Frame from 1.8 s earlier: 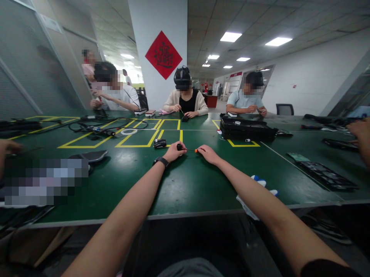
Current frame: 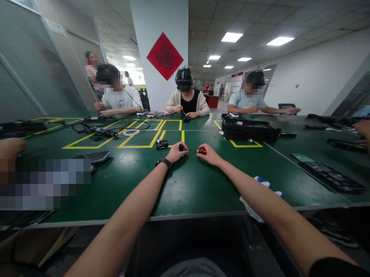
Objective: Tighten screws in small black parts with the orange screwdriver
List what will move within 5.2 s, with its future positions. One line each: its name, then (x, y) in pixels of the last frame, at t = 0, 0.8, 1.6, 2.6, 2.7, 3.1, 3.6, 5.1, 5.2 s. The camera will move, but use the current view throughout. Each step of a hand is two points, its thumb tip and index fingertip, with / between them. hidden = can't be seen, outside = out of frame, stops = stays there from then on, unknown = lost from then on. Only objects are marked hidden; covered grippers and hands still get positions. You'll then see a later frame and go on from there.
left hand: (189, 151)/(187, 149) (189, 152)/(187, 149) (188, 152)/(187, 148) (189, 151)/(187, 148) (190, 152)/(187, 149) (184, 142)/(188, 148) stops

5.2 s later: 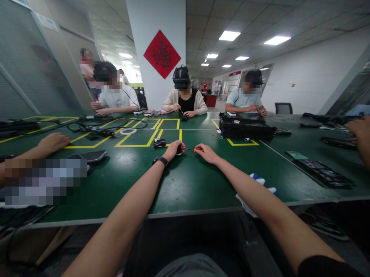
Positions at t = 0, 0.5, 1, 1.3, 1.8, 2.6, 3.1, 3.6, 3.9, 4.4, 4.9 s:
small black part with white band: (179, 150) (179, 150) (179, 150) (179, 150) (179, 150) (179, 150) (179, 150) (179, 148) (182, 148) (186, 146) (191, 144)
left hand: (181, 141)/(185, 146) (181, 141)/(186, 147) (181, 141)/(185, 147) (181, 141)/(186, 147) (181, 141)/(185, 146) (181, 140)/(185, 146) (181, 141)/(185, 147) (181, 140)/(185, 146) (192, 148)/(189, 150) (181, 140)/(183, 144) (186, 138)/(192, 138)
right hand: (198, 151)/(196, 149) (198, 154)/(196, 149) (197, 153)/(196, 149) (198, 151)/(196, 151) (199, 149)/(197, 151) (197, 151)/(196, 150) (197, 150)/(196, 151) (201, 152)/(202, 149) (200, 153)/(201, 152) (194, 152)/(194, 144) (191, 148)/(191, 142)

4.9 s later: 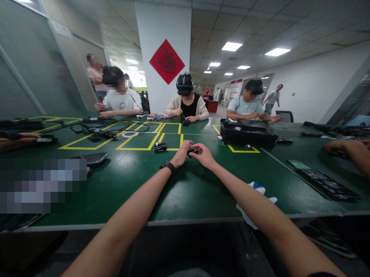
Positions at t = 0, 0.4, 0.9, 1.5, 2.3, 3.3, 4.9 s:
small black part with white band: (193, 150) (202, 151) (204, 152) (204, 152) (272, 156) stops
left hand: (187, 143)/(193, 143) (190, 157)/(189, 155) (195, 155)/(193, 154) (192, 156)/(188, 156) (190, 156)/(186, 158) (192, 152)/(193, 150) (196, 155)/(195, 158)
right hand: (192, 154)/(193, 147) (202, 151)/(203, 148) (203, 151)/(204, 149) (202, 153)/(203, 152) (271, 157)/(274, 155) (193, 153)/(193, 151) (281, 158)/(280, 156)

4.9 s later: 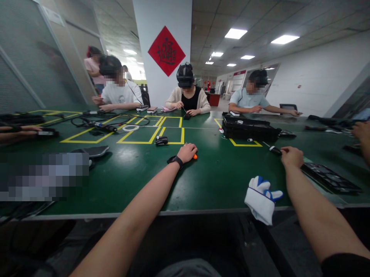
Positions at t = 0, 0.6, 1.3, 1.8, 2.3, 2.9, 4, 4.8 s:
orange and black screwdriver: (194, 155) (194, 155) (194, 155) (193, 152) (195, 150) (198, 147) (205, 143) (199, 148)
small black part with white band: (161, 142) (161, 142) (161, 142) hidden hidden (166, 143) (193, 146) (181, 141)
left hand: (197, 149)/(196, 151) (197, 149)/(197, 151) (198, 148)/(197, 151) (170, 143)/(162, 136) (167, 141)/(153, 140) (173, 143)/(159, 142) (196, 140)/(199, 143) (186, 139)/(186, 141)
right hand: (284, 152)/(282, 149) (280, 149)/(281, 149) (259, 126)/(260, 125) (194, 159)/(190, 154) (199, 153)/(196, 149) (200, 150)/(197, 148) (198, 144)/(201, 147) (200, 148)/(199, 152)

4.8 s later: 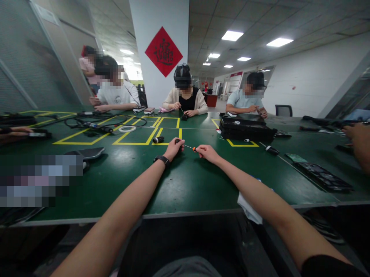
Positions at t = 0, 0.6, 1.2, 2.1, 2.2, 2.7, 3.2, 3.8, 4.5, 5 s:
left hand: (184, 140)/(183, 141) (185, 141)/(185, 143) (182, 138)/(186, 143) (186, 145)/(185, 143) (186, 144)/(185, 143) (187, 147)/(185, 143) (187, 149)/(186, 144) (190, 148)/(186, 147) (184, 148)/(185, 144) (186, 144)/(185, 144)

